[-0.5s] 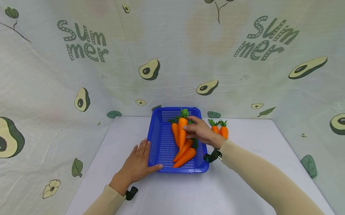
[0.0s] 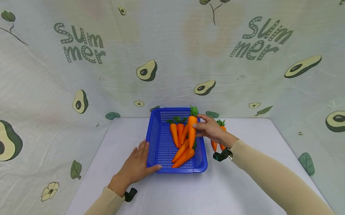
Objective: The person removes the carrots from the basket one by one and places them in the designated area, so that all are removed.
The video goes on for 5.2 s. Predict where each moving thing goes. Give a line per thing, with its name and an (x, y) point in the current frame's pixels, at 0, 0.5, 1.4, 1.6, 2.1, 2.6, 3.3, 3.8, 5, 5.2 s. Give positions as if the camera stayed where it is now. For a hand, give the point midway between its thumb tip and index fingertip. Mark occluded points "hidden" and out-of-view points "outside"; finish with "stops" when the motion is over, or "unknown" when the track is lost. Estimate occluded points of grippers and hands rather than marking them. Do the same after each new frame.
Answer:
orange toy carrot with green leaves: (192, 129) (205, 130) (230, 134) (233, 136) stops
right hand: (196, 121) (209, 121) (232, 126) (235, 128) (236, 130) stops

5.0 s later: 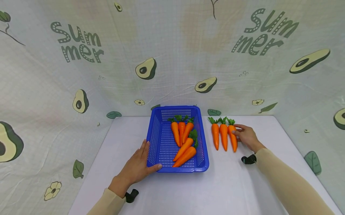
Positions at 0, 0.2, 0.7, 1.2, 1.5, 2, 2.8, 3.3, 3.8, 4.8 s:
orange toy carrot with green leaves: (176, 132) (176, 132) (176, 132) (176, 132) (176, 132) (176, 132) (176, 132) (175, 133) (171, 133) (161, 135)
right hand: (236, 129) (237, 129) (239, 129) (242, 125) (238, 116) (204, 110) (176, 120) (173, 124) (171, 126) (160, 131)

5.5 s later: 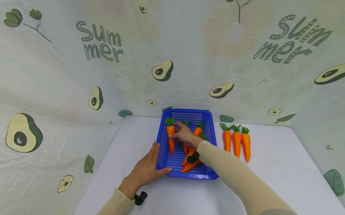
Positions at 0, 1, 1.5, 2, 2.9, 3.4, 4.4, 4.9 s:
orange toy carrot with green leaves: (171, 137) (182, 135) (189, 134) (198, 132) (222, 132) (239, 134) (265, 146) (265, 149)
right hand: (171, 131) (182, 128) (190, 127) (198, 126) (222, 122) (238, 125) (264, 138) (264, 141)

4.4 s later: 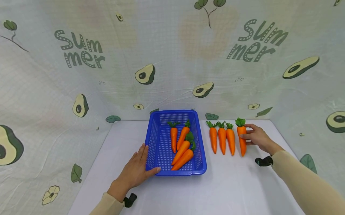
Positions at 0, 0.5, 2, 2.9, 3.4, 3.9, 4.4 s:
right hand: (246, 132) (246, 135) (244, 135) (247, 134) (243, 133) (231, 128) (198, 123)

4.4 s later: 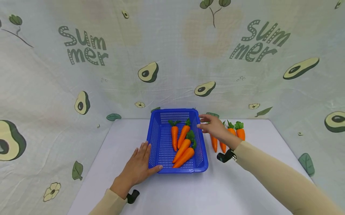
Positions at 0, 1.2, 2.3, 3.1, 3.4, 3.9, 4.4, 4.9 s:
orange toy carrot with green leaves: (175, 136) (174, 137) (159, 141) (158, 138) (160, 136) (164, 133) (169, 133) (175, 132)
right hand: (200, 121) (174, 123) (158, 136) (157, 132) (160, 130) (164, 127) (170, 126) (176, 125)

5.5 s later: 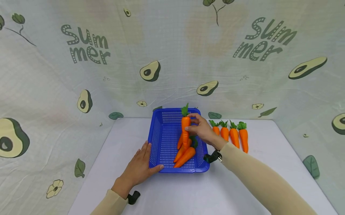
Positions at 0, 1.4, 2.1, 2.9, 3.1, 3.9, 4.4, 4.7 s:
orange toy carrot with green leaves: (185, 130) (217, 132) (238, 132) (250, 133) (252, 133) (258, 137) (256, 139) (255, 139)
right hand: (187, 123) (220, 125) (242, 125) (254, 126) (256, 125) (263, 130) (262, 132) (260, 133)

